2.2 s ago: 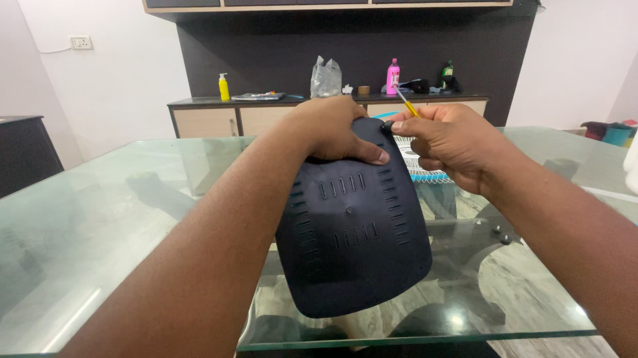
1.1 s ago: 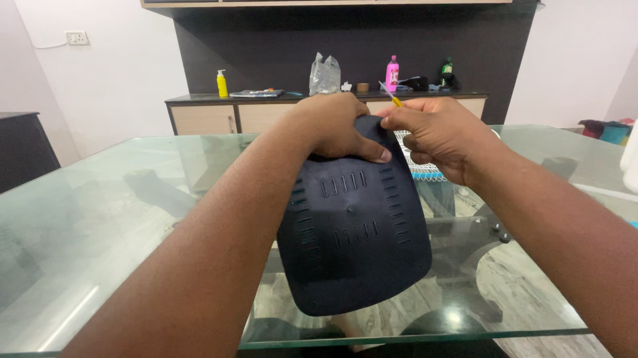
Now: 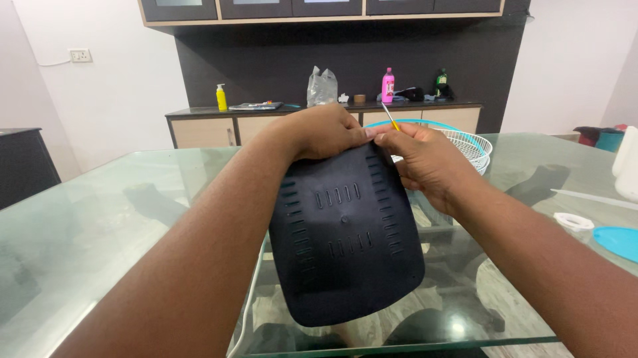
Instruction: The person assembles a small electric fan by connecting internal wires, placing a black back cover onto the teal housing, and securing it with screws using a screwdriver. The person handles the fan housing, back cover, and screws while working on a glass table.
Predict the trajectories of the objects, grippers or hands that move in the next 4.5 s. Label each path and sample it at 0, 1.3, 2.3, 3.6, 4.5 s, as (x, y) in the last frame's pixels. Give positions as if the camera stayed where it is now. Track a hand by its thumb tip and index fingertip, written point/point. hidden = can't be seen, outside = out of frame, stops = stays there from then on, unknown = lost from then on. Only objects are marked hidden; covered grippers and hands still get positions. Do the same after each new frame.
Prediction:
yellow-handled screwdriver: (395, 125) (399, 146) (433, 145) (419, 131) (423, 123)
left hand: (374, 133)/(356, 152) (378, 140)/(358, 156) (376, 139)/(349, 156) (376, 137)/(350, 154) (375, 151)/(355, 156)
right hand: (380, 136)/(368, 135) (395, 145)/(389, 151) (412, 153)/(413, 137) (404, 136)/(417, 134) (415, 136)/(421, 117)

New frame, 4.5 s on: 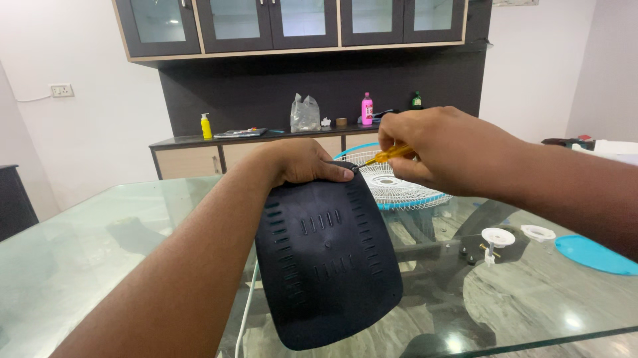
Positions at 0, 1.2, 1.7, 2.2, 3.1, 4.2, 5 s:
yellow-handled screwdriver: (391, 154) (393, 147) (392, 151) (391, 155) (392, 150) (395, 151) (374, 158)

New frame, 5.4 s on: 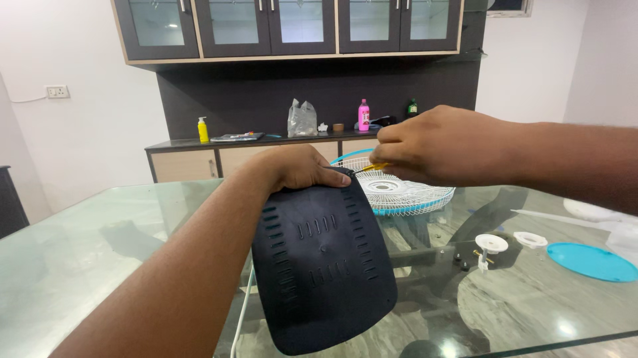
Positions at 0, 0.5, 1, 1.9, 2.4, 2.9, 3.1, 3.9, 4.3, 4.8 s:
yellow-handled screwdriver: (379, 166) (370, 164) (362, 167) (372, 162) (361, 167) (361, 169) (374, 159) (357, 170) (360, 167) (350, 178)
black rubber foot with screw: (350, 174) (345, 170) (344, 172) (346, 170) (344, 173) (342, 177) (344, 173) (342, 175) (340, 174) (337, 180)
left hand: (349, 184)/(332, 188) (345, 184)/(330, 184) (344, 186)/(328, 186) (345, 186)/(329, 186) (340, 199)/(330, 185) (336, 207)/(327, 186) (337, 205)/(329, 184) (334, 208)/(328, 186) (334, 206)/(330, 186) (332, 211)/(324, 189)
right hand: (389, 177)/(373, 159) (374, 164)/(384, 168) (389, 171)/(360, 160) (380, 171)/(378, 162) (372, 172)/(377, 167) (360, 170)/(366, 173) (368, 171)/(373, 162) (359, 168)/(370, 176) (366, 175)/(373, 171) (357, 179)/(366, 182)

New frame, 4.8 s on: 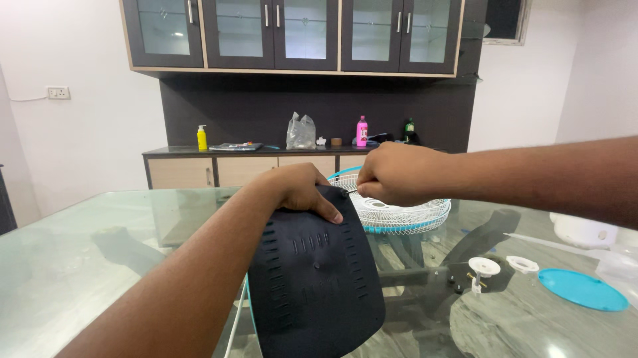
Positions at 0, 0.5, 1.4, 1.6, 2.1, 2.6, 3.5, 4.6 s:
fan base with black back cover: (316, 266) (313, 252) (316, 275) (314, 276) (310, 273) (310, 275) (314, 270) (306, 259)
yellow-handled screwdriver: (356, 191) (425, 214) (418, 291) (418, 293) (474, 275) (469, 281) (508, 269) (397, 213)
black rubber foot with screw: (343, 193) (306, 165) hidden hidden hidden hidden hidden (235, 331)
black rubber foot with screw: (459, 288) (459, 288) (459, 288) (459, 288) (459, 288) (466, 283) (479, 274) (365, 216)
left hand: (337, 223)/(329, 201) (313, 192)/(302, 185) (300, 222)/(291, 185) (337, 191)/(332, 186) (356, 237)/(352, 200) (355, 232)/(344, 215) (362, 233)/(359, 197) (282, 187)/(269, 199)
right hand: (363, 193)/(371, 195) (409, 220)/(426, 230) (391, 296)/(392, 299) (395, 295)/(395, 304) (473, 282)/(472, 278) (470, 292)/(468, 286) (486, 276)/(478, 283) (369, 214)/(369, 213)

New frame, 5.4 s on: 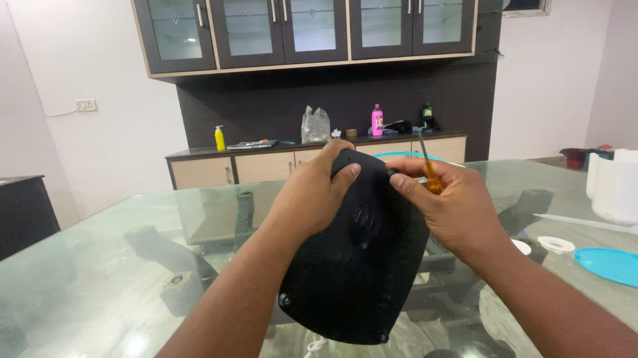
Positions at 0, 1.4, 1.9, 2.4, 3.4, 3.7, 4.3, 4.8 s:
fan base with black back cover: (359, 247) (382, 250) stops
yellow-handled screwdriver: (431, 174) (426, 146) (425, 147) (455, 151) (465, 174) (461, 174) (448, 172) (454, 179)
black rubber foot with screw: (390, 173) (389, 158) (390, 163) (398, 164) stops
left hand: (354, 169)/(347, 152) (397, 187)/(378, 154) (396, 182)/(382, 156) (399, 175)/(390, 159) stops
right hand: (396, 181)/(389, 173) (391, 161)/(393, 159) (394, 158)/(386, 157) (428, 159)/(420, 166) (454, 182)/(454, 173) (453, 182)/(453, 174) (446, 168)/(448, 186) (441, 186)/(453, 178)

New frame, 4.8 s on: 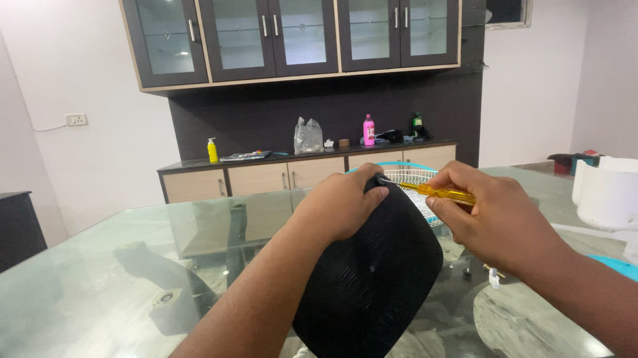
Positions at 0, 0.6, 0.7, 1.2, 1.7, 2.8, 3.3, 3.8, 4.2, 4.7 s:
fan base with black back cover: (371, 267) (368, 268) (367, 269) (356, 279) (347, 286) (331, 291) stops
yellow-handled screwdriver: (437, 192) (436, 197) (436, 201) (426, 208) (439, 221) (380, 197) (394, 212) (420, 232) stops
black rubber foot with screw: (380, 179) (383, 185) (380, 186) (377, 197) (377, 206) (368, 210) (368, 215) stops
left hand: (384, 191)/(374, 171) (382, 196)/(388, 178) (382, 196)/(385, 179) (380, 205)/(381, 191) (378, 217)/(381, 203) (369, 225)/(370, 205) (364, 225)/(374, 212) stops
right hand: (424, 199)/(436, 190) (433, 210)/(433, 195) (436, 217)/(438, 195) (424, 219)/(414, 197) (445, 225)/(431, 214) (373, 215)/(371, 210) (379, 217)/(376, 212) (417, 241)/(414, 230) (412, 237)/(407, 220) (407, 237)/(404, 219)

